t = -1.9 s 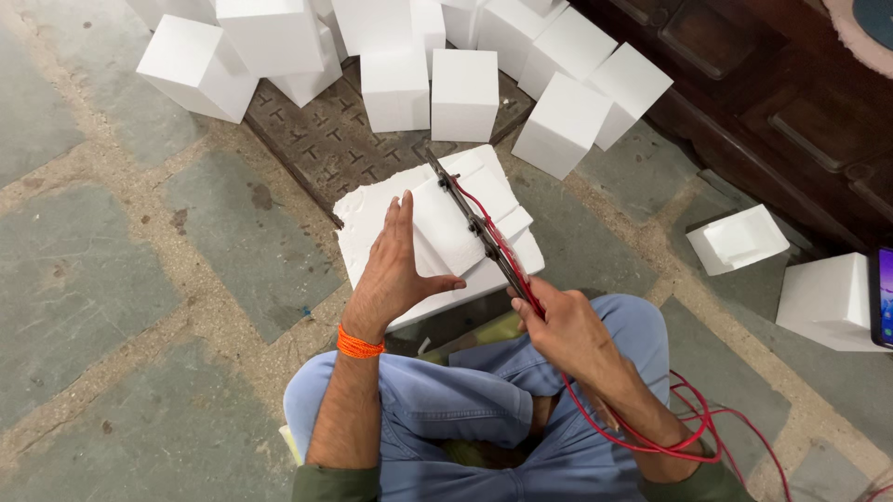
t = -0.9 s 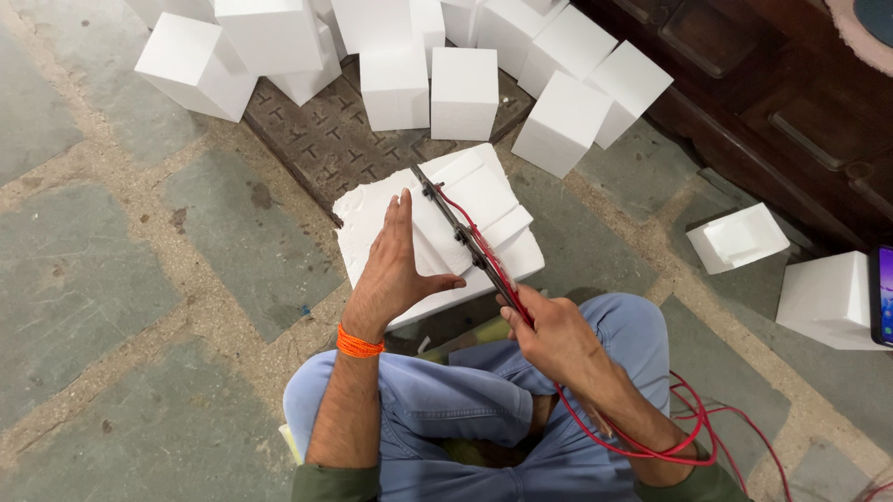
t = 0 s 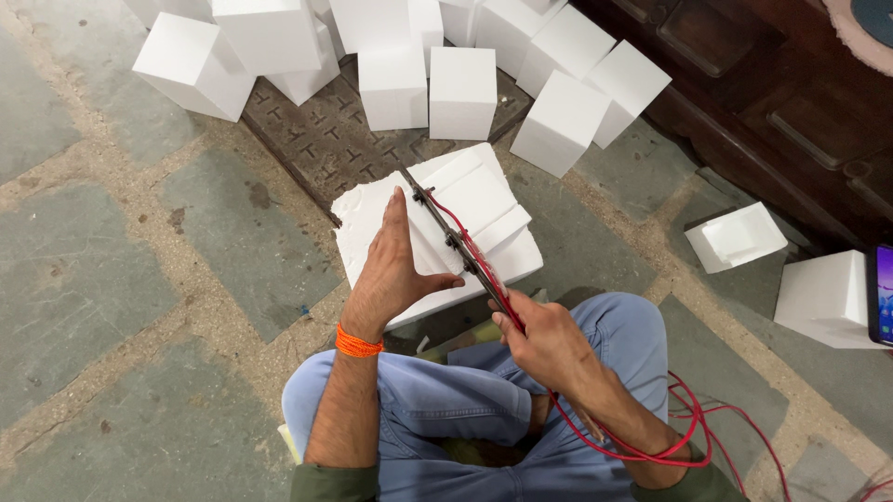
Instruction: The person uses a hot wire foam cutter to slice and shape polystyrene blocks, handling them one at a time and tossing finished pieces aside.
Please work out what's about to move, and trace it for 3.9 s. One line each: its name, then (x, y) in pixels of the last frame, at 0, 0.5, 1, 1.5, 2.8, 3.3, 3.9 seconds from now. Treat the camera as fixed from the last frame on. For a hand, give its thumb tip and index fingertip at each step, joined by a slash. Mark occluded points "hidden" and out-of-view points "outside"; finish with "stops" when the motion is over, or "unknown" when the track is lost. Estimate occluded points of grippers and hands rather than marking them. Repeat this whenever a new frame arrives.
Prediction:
hot wire foam cutter with red cable: (462, 250) (456, 252) (454, 254) (451, 256) (492, 214) (506, 205) (518, 200)
left hand: (463, 288)/(395, 190) (461, 290)/(390, 188) (461, 289)/(386, 188) (462, 288)/(379, 185) (387, 212)/(352, 182) (432, 241)/(412, 220) (434, 268)/(411, 222)
right hand: (500, 317)/(496, 305) (493, 320)/(493, 310) (490, 322)/(489, 309) (488, 324)/(486, 313) (515, 306)/(502, 291) (523, 299)/(513, 287) (528, 296)/(518, 283)

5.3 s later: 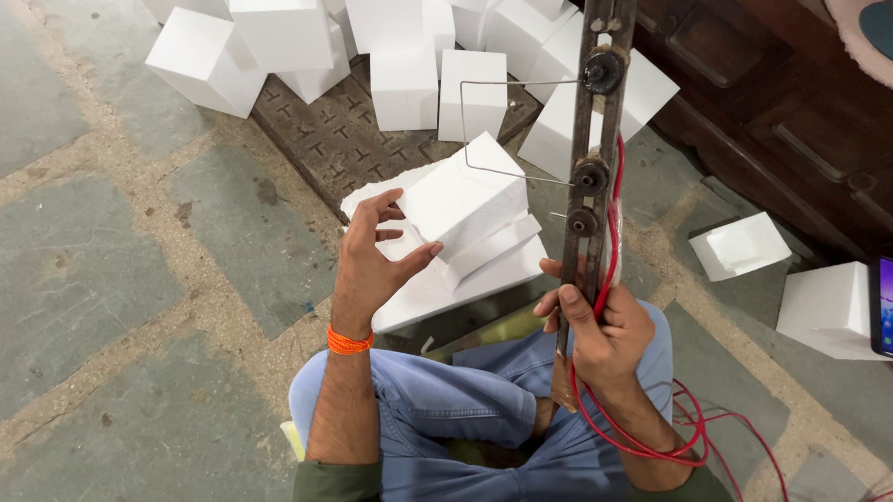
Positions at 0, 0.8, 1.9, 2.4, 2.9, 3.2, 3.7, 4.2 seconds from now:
hot wire foam cutter with red cable: (590, 188) (602, 188) (587, 189) (498, 132) (544, 122) (571, 114) (569, 117) (566, 123)
white foam block with U-shaped channel: (486, 245) (486, 245) (486, 245) (486, 245) (485, 169) (520, 293) (267, 446) outside
small white foam block: (460, 198) (411, 164) (382, 195) (381, 205) stops
left hand: (441, 246)/(401, 189) (383, 214)/(347, 185) (401, 237)/(341, 207) (464, 256)/(442, 230) (477, 283)/(466, 261) (421, 289)/(412, 278) (116, 396)/(137, 381) outside
right hand: (569, 289)/(562, 269) (576, 290)/(570, 267) (567, 290)/(561, 270) (516, 218)/(501, 208) (556, 211)/(547, 203) (577, 205)/(569, 188) (575, 203)/(562, 192) (571, 206)/(557, 199)

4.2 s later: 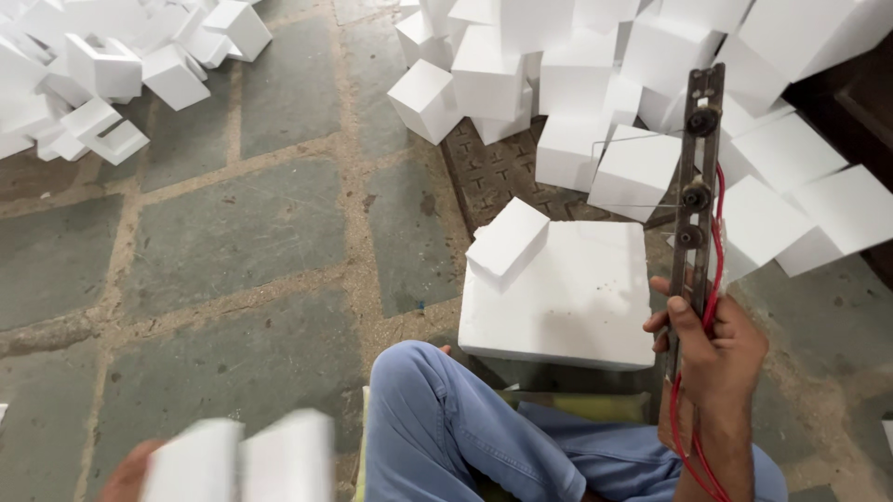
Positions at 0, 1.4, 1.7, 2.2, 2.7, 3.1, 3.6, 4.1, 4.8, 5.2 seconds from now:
hot wire foam cutter with red cable: (695, 212) (749, 207) (688, 211) (634, 218) (681, 234) (649, 267) (644, 265) (638, 268) (636, 273) (618, 274)
small white foam block: (508, 243) (508, 243) (516, 243) (527, 249) (561, 270) (555, 261) stops
left hand: (231, 439)/(237, 449) (477, 239)/(445, 215) (528, 284)/(487, 230) (527, 295)/(495, 233) (538, 308)/(533, 251) (532, 304)/(513, 237) stops
right hand: (675, 293)/(666, 283) (710, 285)/(706, 276) (668, 286)/(661, 276) (629, 296)/(624, 280) (666, 318)/(665, 303) (650, 343)/(652, 333) (651, 339)/(650, 330) (647, 341)/(646, 334) (642, 342)/(642, 337) (626, 346)/(627, 339)

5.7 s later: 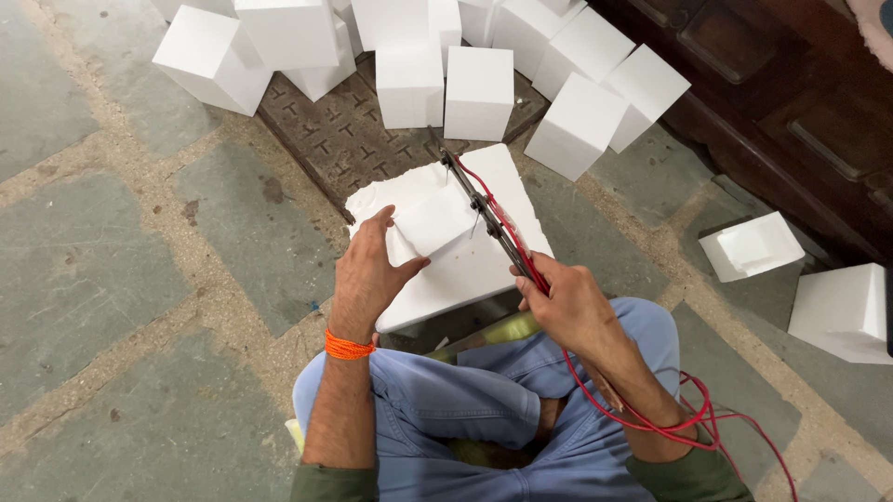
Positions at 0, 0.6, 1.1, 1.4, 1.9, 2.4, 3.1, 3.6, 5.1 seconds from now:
hot wire foam cutter with red cable: (488, 216) (472, 230) (459, 239) (452, 241) (447, 244) (445, 244) (468, 211) (569, 175) (609, 175)
small white foam block: (437, 220) (440, 219) (445, 218) (447, 216) (445, 218) (445, 218) (445, 218) (445, 218) (267, 309)
left hand: (429, 263)/(390, 208) (429, 264)/(390, 208) (429, 263)/(386, 205) (430, 264)/(385, 205) (430, 265)/(373, 196) (388, 228)/(325, 187) (287, 224)/(293, 201) (440, 274)/(383, 205) (273, 353)/(212, 320)
right hand: (519, 281)/(516, 273) (506, 293)/(499, 280) (494, 302)/(490, 288) (489, 306)/(483, 291) (488, 310)/(482, 297) (489, 312)/(482, 298) (508, 301)/(493, 280) (549, 247)/(549, 226) (574, 243)/(570, 226)

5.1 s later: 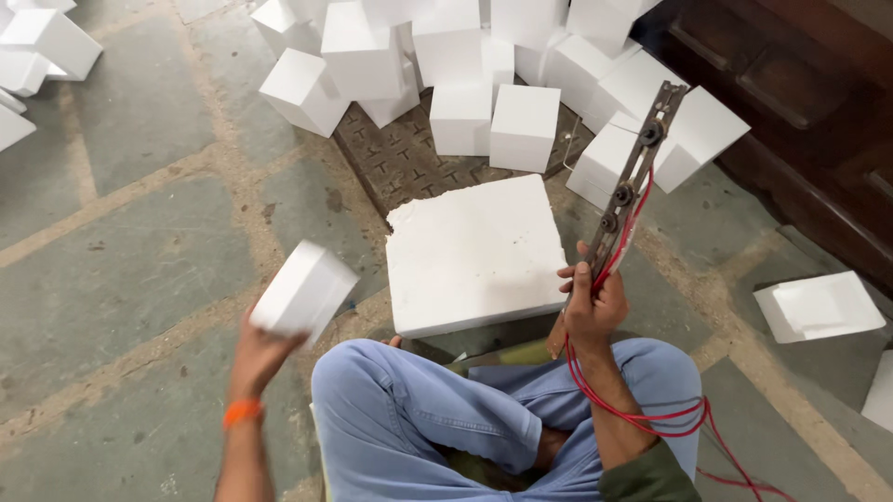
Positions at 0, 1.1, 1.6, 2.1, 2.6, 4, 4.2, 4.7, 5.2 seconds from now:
hot wire foam cutter with red cable: (622, 199) (651, 199) (732, 217) (819, 259) (773, 214) (594, 200) (579, 211) (558, 221) (554, 223)
white foam cube: (607, 165) (607, 165) (607, 165) (626, 138) (504, 215) (492, 229) stops
left hand: (307, 334)/(264, 299) (409, 217)/(393, 190) (617, 192)/(584, 138) (633, 163)/(574, 121) (501, 266)/(443, 189) (484, 290)/(431, 196) stops
right hand: (583, 263)/(582, 247) (606, 261)/(608, 246) (672, 251)/(657, 249) (714, 262)/(730, 262) (694, 245)/(701, 244) (603, 273)/(606, 261) (589, 280)/(597, 284) (574, 282)/(579, 287) (569, 282)/(574, 287)

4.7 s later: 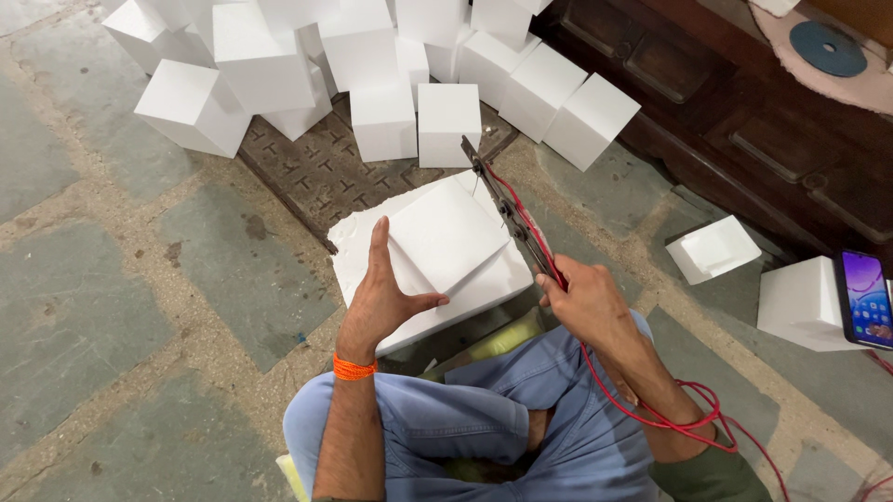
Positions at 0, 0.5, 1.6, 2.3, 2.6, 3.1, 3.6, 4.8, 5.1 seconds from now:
hot wire foam cutter with red cable: (513, 220) (509, 223) (487, 238) (475, 247) (471, 251) (464, 255) (457, 262) (432, 278) (430, 279)
right hand: (539, 276)/(542, 280) (535, 277)/(538, 281) (514, 297)/(520, 299) (505, 305)/(508, 307) (499, 309)/(505, 307) (494, 314)/(502, 316) (489, 322)/(494, 316) (470, 338)/(470, 329) (473, 340)/(470, 331)

